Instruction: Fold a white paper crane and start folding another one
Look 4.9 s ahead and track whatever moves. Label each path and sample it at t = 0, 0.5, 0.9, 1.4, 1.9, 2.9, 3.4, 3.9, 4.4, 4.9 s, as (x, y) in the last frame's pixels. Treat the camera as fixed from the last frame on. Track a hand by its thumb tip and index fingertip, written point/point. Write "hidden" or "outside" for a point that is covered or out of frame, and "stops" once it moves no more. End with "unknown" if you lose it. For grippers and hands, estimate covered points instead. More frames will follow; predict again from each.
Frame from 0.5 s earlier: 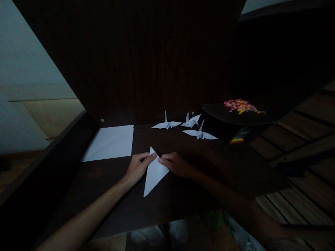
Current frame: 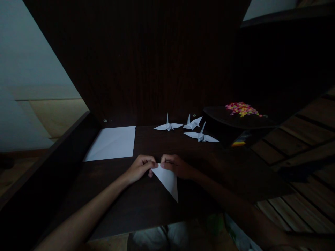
white paper being folded: (167, 178) (167, 164) (169, 157) (172, 152) (165, 144) (160, 149) (164, 149) (158, 154) (158, 150) (156, 147)
left hand: (158, 165)/(155, 171) (155, 156)/(155, 162) (153, 156)/(155, 148) (154, 154)/(154, 153) (151, 152)/(151, 158) (152, 150)/(157, 166) (159, 159)/(160, 162) (158, 157)/(158, 160) (155, 154)/(155, 154) (150, 150)/(144, 149)
right hand: (160, 165)/(164, 169) (164, 153)/(163, 153) (168, 149)/(166, 148) (168, 146)/(164, 153) (174, 141)/(169, 153) (165, 151)/(165, 155) (161, 159)/(162, 155) (165, 157)/(162, 141) (167, 150)/(165, 146) (169, 149)/(167, 149)

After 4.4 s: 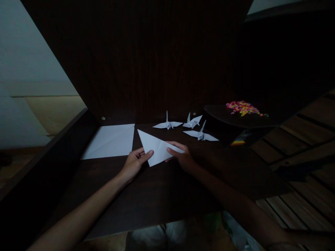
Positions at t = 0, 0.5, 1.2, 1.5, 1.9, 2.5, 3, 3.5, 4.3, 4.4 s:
white paper being folded: (158, 149) (156, 146) (158, 152) (158, 156) (154, 155) (154, 157) (149, 145) (148, 145) (152, 149) (154, 154)
left hand: (154, 153)/(154, 152) (149, 148)/(143, 147) (153, 152)/(150, 143) (152, 150)/(152, 147) (143, 153)/(149, 146) (150, 154)/(146, 147) (140, 148)/(137, 147) (138, 151)/(135, 147) (146, 157)/(157, 152) (149, 161)/(161, 155)
right hand: (167, 149)/(164, 144) (168, 147)/(167, 148) (160, 164)/(173, 162) (158, 171)/(173, 166) (161, 161)/(172, 163) (165, 156)/(173, 158) (172, 148)/(169, 143) (182, 140)/(178, 134) (161, 157)/(156, 146) (159, 162)/(156, 149)

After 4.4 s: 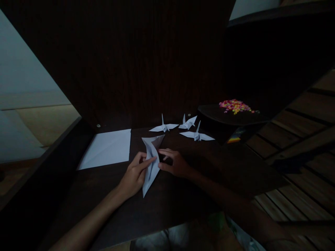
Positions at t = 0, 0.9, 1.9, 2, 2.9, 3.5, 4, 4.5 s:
white paper being folded: (152, 159) (152, 152) (150, 153) (151, 153) (151, 155) (153, 159) (153, 160) (153, 164)
left hand: (147, 167)/(159, 159) (141, 159)/(124, 136) (145, 160)/(131, 145) (145, 161)/(133, 144) (145, 159)/(139, 152) (146, 160)/(142, 154) (146, 163)/(145, 159) (146, 166)/(151, 156)
right hand: (156, 167)/(153, 153) (167, 155)/(171, 160) (168, 162)/(166, 163) (167, 162)/(167, 164) (167, 165)/(160, 164) (164, 172)/(160, 170) (161, 170)/(162, 170) (162, 169)/(162, 163)

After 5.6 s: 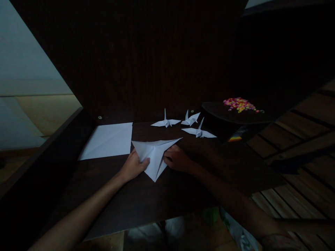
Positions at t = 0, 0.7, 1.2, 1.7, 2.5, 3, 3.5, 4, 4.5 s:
white paper being folded: (155, 155) (156, 156) (157, 158) (153, 157) (153, 157) (155, 159) (156, 158) (157, 158) (157, 162)
left hand: (148, 158)/(148, 153) (149, 158)/(148, 143) (148, 158)/(147, 137) (137, 146)/(133, 134) (141, 148)/(143, 150) (144, 158)/(149, 148) (144, 166)/(151, 151) (148, 164)/(153, 154) (148, 166)/(156, 153)
right hand: (164, 158)/(162, 159) (164, 162)/(159, 158) (161, 163)/(152, 157) (163, 163)/(152, 158) (160, 162)/(151, 156) (160, 162)/(150, 154) (162, 162)/(159, 162) (170, 159)/(165, 161) (162, 154)/(168, 157)

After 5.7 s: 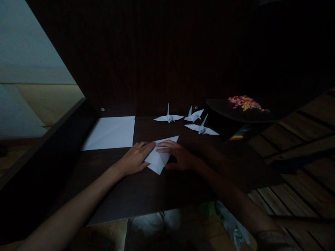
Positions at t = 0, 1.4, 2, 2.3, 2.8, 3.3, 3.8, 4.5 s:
white paper being folded: (160, 155) (157, 155) (156, 154) (156, 154) (154, 157) (150, 165) stops
left hand: (149, 161)/(157, 144) (139, 154)/(144, 154) (142, 154)/(148, 146) (147, 156)/(149, 146) (149, 143)/(151, 148) (152, 156)/(150, 154) (155, 150)/(152, 154) (155, 145)/(152, 149)
right hand: (164, 170)/(156, 153) (161, 154)/(156, 149) (161, 154)/(156, 149) (160, 157)/(156, 148) (159, 162)/(153, 152) (155, 170)/(152, 163) (157, 158)/(154, 153) (160, 152)/(157, 146)

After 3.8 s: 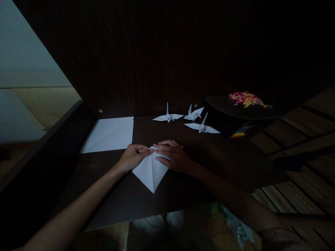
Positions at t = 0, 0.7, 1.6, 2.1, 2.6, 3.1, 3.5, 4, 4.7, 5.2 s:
white paper being folded: (152, 167) (152, 166) (157, 165) (158, 165) (158, 165) (158, 165) (161, 160) (166, 156) (169, 146) (164, 142)
left hand: (154, 151)/(152, 155) (154, 146)/(151, 150) (155, 155)/(152, 143) (153, 154)/(158, 151) (153, 156)/(157, 153) (151, 157)/(155, 158) (146, 160)/(157, 154) (155, 163)/(160, 156) (155, 152)/(157, 148) (156, 149)/(153, 145)
right hand: (157, 159)/(153, 153) (159, 153)/(157, 146) (165, 145)/(165, 144) (157, 167)/(152, 153) (157, 170)/(152, 153) (158, 170)/(156, 164) (164, 157)/(157, 160) (163, 156)/(157, 156) (184, 128)/(165, 142) (169, 140)/(166, 139)

